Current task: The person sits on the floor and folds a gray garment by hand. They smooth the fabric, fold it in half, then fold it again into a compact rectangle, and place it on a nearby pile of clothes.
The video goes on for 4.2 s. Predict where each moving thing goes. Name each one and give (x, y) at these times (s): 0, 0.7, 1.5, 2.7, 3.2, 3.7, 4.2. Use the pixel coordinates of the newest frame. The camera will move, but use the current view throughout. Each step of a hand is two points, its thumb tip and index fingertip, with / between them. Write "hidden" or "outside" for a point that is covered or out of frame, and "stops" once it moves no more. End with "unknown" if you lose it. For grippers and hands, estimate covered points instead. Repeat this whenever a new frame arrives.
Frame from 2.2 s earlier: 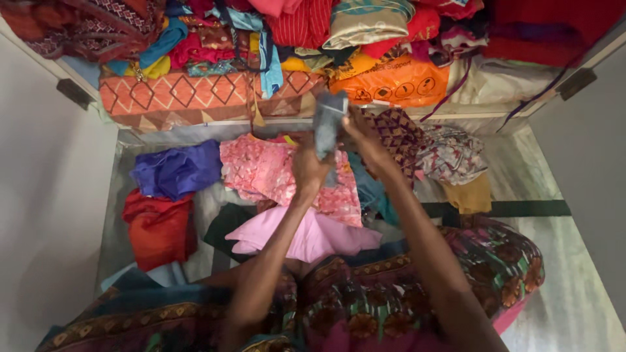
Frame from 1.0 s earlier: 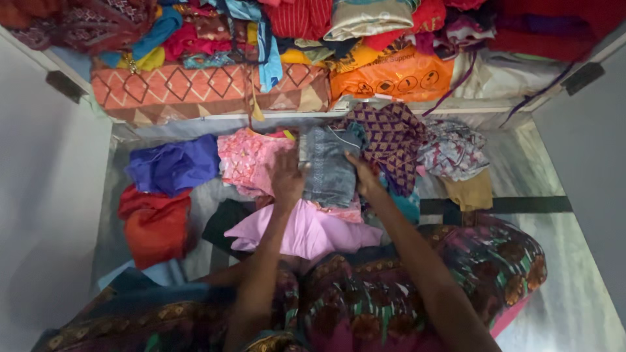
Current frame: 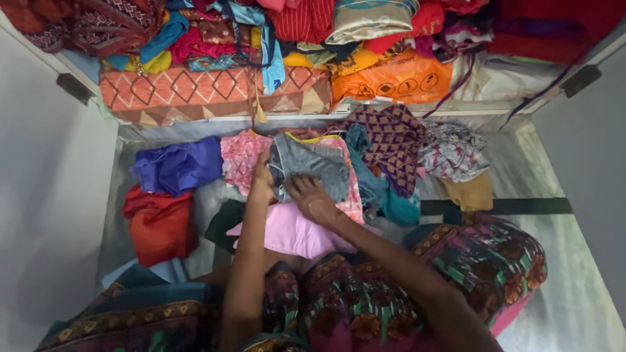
gray garment: (311, 168) (304, 169) (306, 171) (313, 168) (309, 166) (308, 161) (319, 154)
left hand: (257, 151)/(274, 150) (348, 178)/(338, 155) (273, 160)/(256, 146) (331, 183)/(317, 146) (333, 206)/(333, 171) (324, 180)/(323, 156) (297, 143)/(299, 139)
right hand: (294, 202)/(287, 180) (323, 193)/(325, 166) (325, 177)/(325, 160) (336, 162)/(338, 148) (365, 143)/(365, 135) (367, 136)/(364, 129) (361, 137)/(348, 139)

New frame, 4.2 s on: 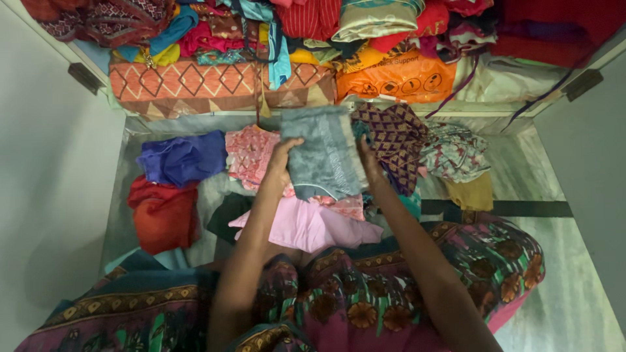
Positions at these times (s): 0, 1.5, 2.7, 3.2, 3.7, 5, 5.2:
gray garment: (322, 154) (314, 172) stops
left hand: (300, 141)/(302, 138) (321, 170)/(309, 148) (310, 202)/(331, 181) (318, 201)/(332, 184) (308, 211)/(329, 190) (316, 167)/(318, 170) (290, 150)/(293, 145)
right hand: (363, 138)/(350, 140) (327, 176)/(332, 153) (333, 172)/(336, 153) (332, 171)/(334, 154) (332, 173)/(336, 154) (336, 147)/(345, 130) (300, 172)/(308, 148)

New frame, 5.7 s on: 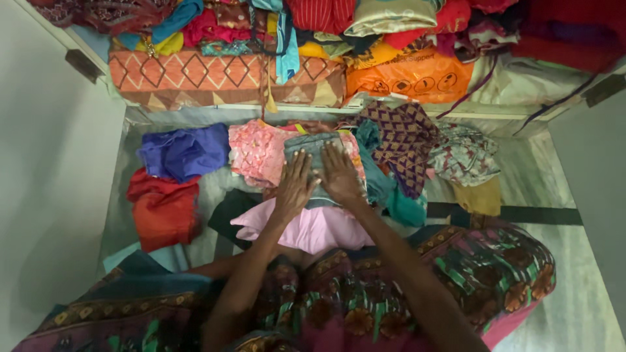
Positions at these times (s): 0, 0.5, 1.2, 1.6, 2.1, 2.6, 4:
left hand: (318, 181)/(308, 156) (318, 181)/(307, 156) (315, 178)/(306, 155) (335, 158)/(325, 134) (344, 164)/(335, 140) (299, 160)/(284, 141) (328, 176)/(316, 151)
right hand: (316, 175)/(324, 150) (334, 160)/(345, 137) (379, 138)/(378, 138) (391, 135)/(394, 127) (336, 176)/(338, 158) stops

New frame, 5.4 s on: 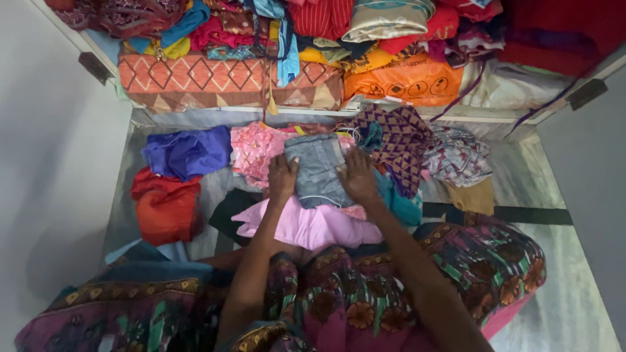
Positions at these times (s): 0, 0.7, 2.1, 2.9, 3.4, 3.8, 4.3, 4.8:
left hand: (297, 160)/(284, 157) (296, 160)/(284, 155) (333, 179)/(330, 162) (328, 168)/(322, 147) (307, 161)/(296, 140) (302, 152)/(302, 136) (296, 140)/(296, 135) (322, 155)/(312, 140)
right hand: (337, 168)/(348, 147) (317, 176)/(321, 153) (339, 168)/(346, 150) (339, 171)/(345, 150) (337, 170)/(344, 149) (300, 198)/(298, 172) (297, 213)/(293, 188) (316, 183)/(315, 163)

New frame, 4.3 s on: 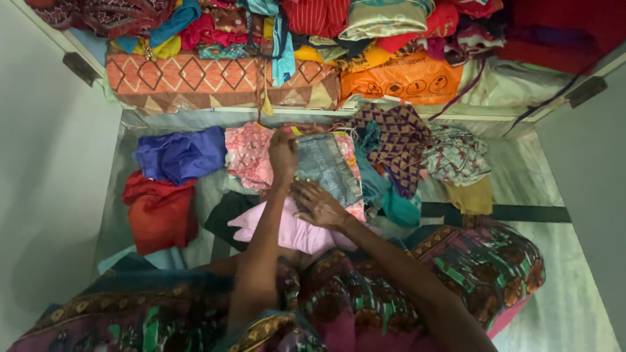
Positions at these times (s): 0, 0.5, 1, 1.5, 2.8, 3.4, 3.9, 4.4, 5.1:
gray garment: (325, 169) (318, 170) (318, 172) (313, 170) (316, 171) (316, 172) (311, 172) (311, 171) (319, 170)
left hand: (293, 140)/(293, 136) (319, 156)/(310, 141) (302, 160)/(282, 143) (342, 179)/(331, 154) (298, 162)/(277, 144) (315, 166)/(300, 146) (283, 154)/(269, 148) (291, 160)/(281, 155) (291, 164)/(286, 158)
right hand: (294, 216)/(290, 190) (313, 185)/(313, 164) (341, 172)/(344, 155) (343, 178)/(344, 158) (339, 172)/(343, 157) (339, 172)/(343, 156) (302, 175)/(308, 150) (312, 175)/(319, 151) (286, 183)/(286, 159)

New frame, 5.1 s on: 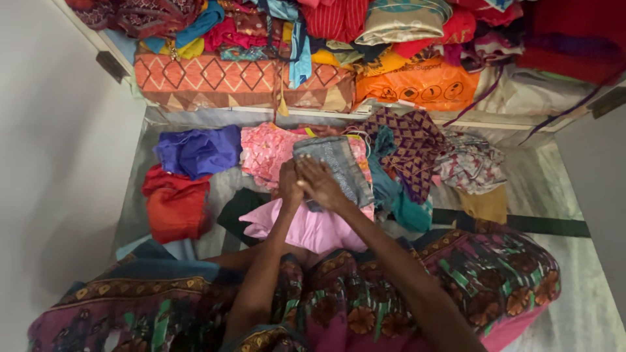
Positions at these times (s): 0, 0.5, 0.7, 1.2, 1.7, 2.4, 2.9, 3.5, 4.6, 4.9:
left hand: (303, 165)/(299, 160) (302, 163)/(296, 162) (302, 163)/(298, 163) (302, 163)/(296, 164) (301, 163)/(297, 164) (318, 162)/(304, 144) (318, 169)/(302, 149) (345, 175)/(333, 153) (319, 170)/(303, 151) (289, 161)/(269, 153)
right hand: (297, 183)/(298, 160) (335, 169)/(345, 147) (318, 170)/(330, 148) (332, 175)/(341, 153) (315, 180)/(319, 156) (366, 166)/(378, 148) (364, 168)/(374, 151) (364, 170)/(374, 154) (363, 169)/(373, 153) (354, 155)/(365, 137)

